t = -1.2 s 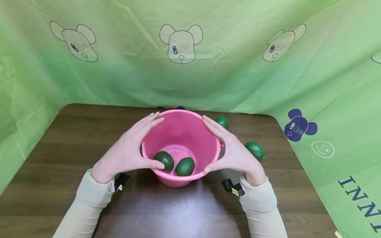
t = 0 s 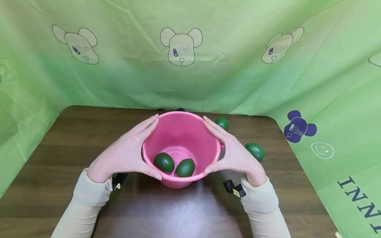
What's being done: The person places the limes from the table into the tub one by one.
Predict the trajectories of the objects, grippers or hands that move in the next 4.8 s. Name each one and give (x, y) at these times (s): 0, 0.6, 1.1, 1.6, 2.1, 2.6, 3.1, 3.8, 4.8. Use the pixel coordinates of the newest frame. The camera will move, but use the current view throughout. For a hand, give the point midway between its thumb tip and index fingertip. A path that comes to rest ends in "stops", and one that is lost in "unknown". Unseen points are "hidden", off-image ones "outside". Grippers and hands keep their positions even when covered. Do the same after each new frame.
right hand: (214, 145) (214, 144) (219, 140) (224, 135) unknown

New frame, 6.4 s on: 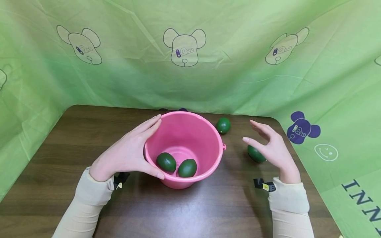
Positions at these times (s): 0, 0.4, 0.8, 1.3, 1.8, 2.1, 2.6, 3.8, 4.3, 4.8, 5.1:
right hand: (257, 130) (259, 130) (261, 132) (263, 134) (263, 136) unknown

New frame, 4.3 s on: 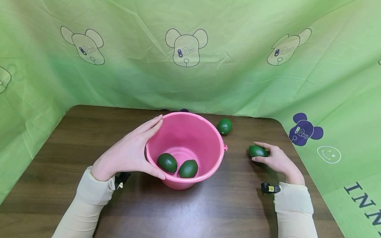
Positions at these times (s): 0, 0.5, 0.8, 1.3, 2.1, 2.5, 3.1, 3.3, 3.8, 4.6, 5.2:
green lime: (258, 153) (258, 153) (257, 153) (256, 152) (254, 150) (252, 148) (250, 146) (249, 146) (248, 143) (247, 138) (246, 136)
right hand: (262, 150) (262, 150) (261, 149) (261, 148) (258, 147) (257, 144) (255, 142) (254, 142) (253, 139) (252, 134) (251, 132)

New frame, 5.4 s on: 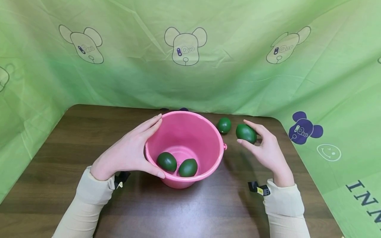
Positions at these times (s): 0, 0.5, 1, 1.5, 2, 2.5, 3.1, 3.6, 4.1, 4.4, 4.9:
green lime: (246, 134) (245, 132) (245, 128) (244, 125) (242, 122) (238, 119) (226, 119) (219, 119) (214, 118) (210, 120) (201, 123)
right hand: (251, 130) (250, 128) (250, 125) (249, 123) (247, 120) (243, 117) (231, 117) (225, 117) (219, 117) (215, 119) (206, 124)

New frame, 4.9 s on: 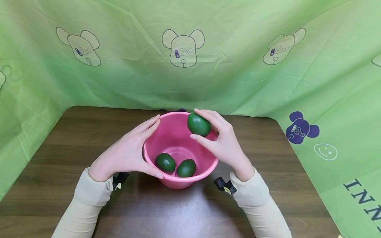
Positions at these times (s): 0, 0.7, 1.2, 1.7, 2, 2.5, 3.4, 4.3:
green lime: (199, 124) (195, 129) (196, 130) (195, 132) (174, 150) stops
right hand: (204, 124) (197, 129) (198, 130) (197, 131) (197, 131) (197, 131) (199, 129) (209, 124)

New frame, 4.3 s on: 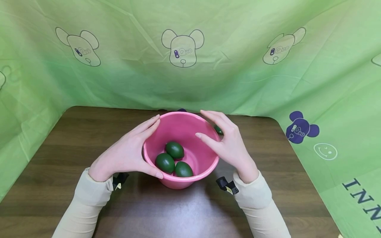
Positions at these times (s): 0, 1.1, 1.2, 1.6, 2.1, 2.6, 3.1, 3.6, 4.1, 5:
right hand: (209, 124) (220, 120) unknown

